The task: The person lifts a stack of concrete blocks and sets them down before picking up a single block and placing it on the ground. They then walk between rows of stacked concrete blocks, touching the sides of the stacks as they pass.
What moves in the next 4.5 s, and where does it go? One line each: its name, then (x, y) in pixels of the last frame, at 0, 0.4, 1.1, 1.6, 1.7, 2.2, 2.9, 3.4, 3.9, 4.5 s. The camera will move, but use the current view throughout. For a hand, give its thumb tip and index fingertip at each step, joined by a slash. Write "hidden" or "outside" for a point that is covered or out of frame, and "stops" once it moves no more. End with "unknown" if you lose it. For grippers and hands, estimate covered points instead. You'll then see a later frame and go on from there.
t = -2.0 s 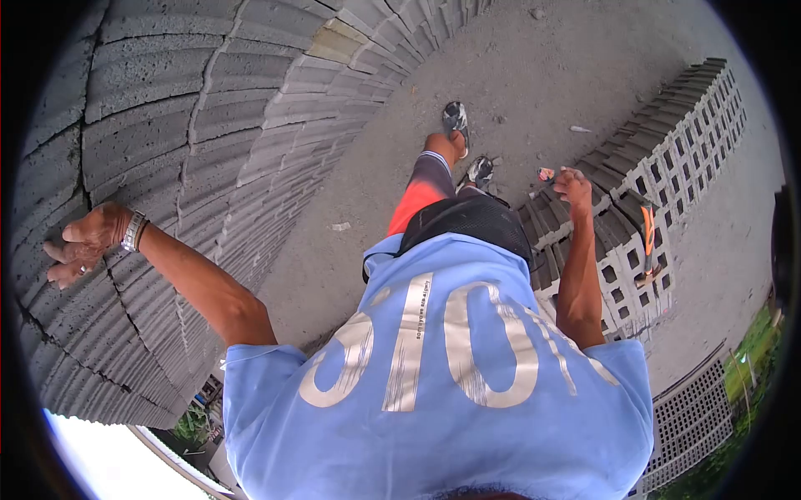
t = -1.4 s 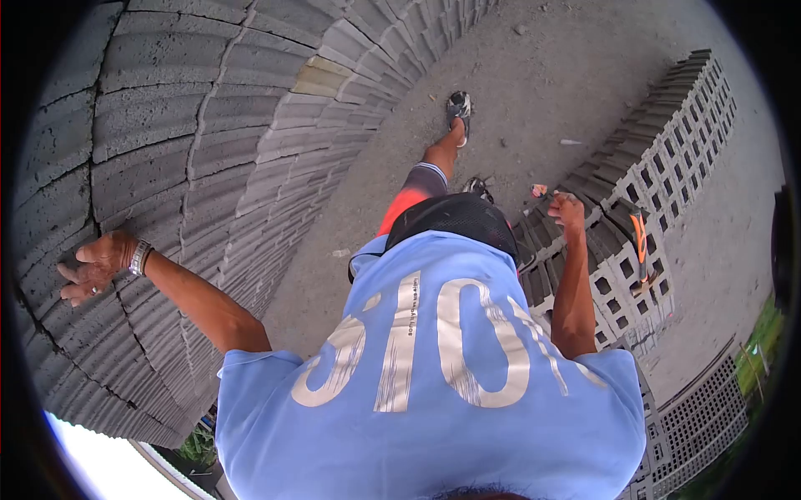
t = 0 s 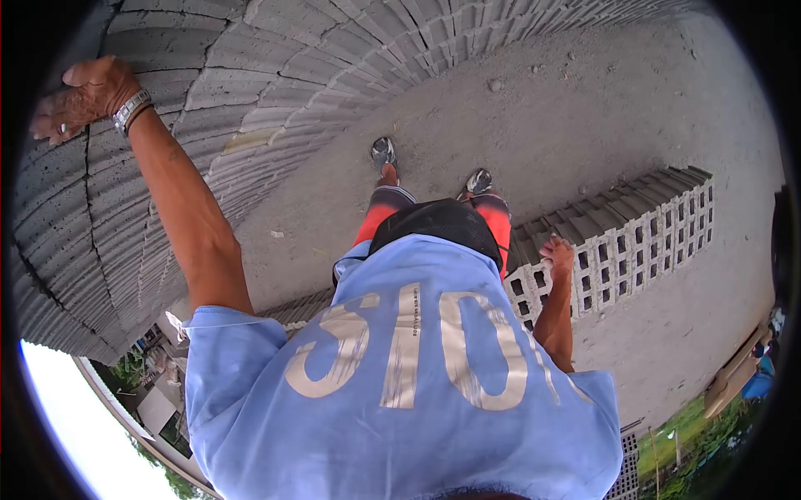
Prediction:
right hand: (554, 233)/(550, 236) (560, 227)/(556, 229) (563, 193)/(561, 199) (623, 131)/(618, 135) (638, 144)/(632, 149) (655, 141)/(649, 146) (664, 199)/(658, 204) (669, 87)/(662, 88) (673, 126)/(667, 133) (711, 134)/(706, 140)

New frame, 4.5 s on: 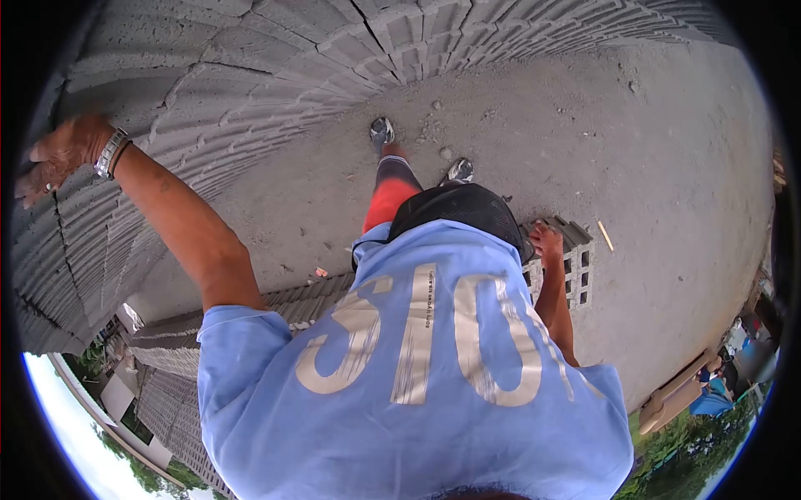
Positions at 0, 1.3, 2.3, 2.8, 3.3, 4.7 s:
right hand: (538, 221)/(534, 226) (562, 155)/(557, 153) (589, 173)/(584, 171) (576, 172)/(570, 173) (582, 136)/(577, 140) (671, 184)/(665, 185)

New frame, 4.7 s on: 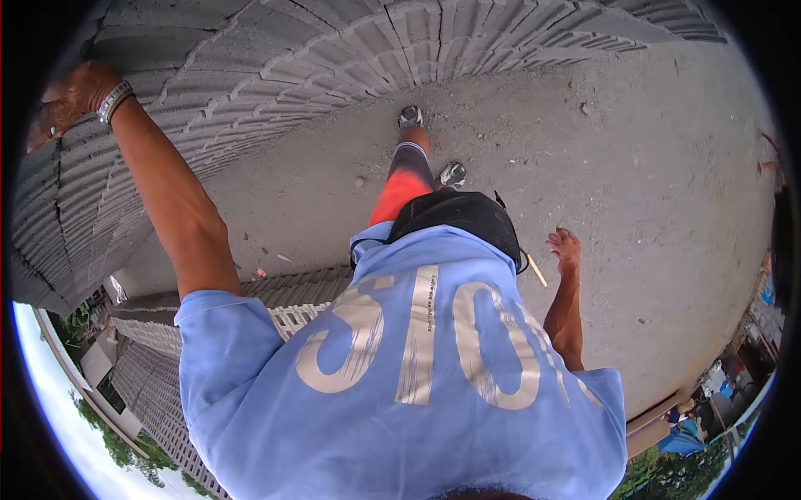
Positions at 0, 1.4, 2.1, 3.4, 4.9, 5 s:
right hand: (560, 228)/(557, 228) (557, 213)/(553, 215) (612, 186)/(606, 188) (687, 159)/(680, 160) (699, 173)/(693, 175) (697, 177)/(690, 179)

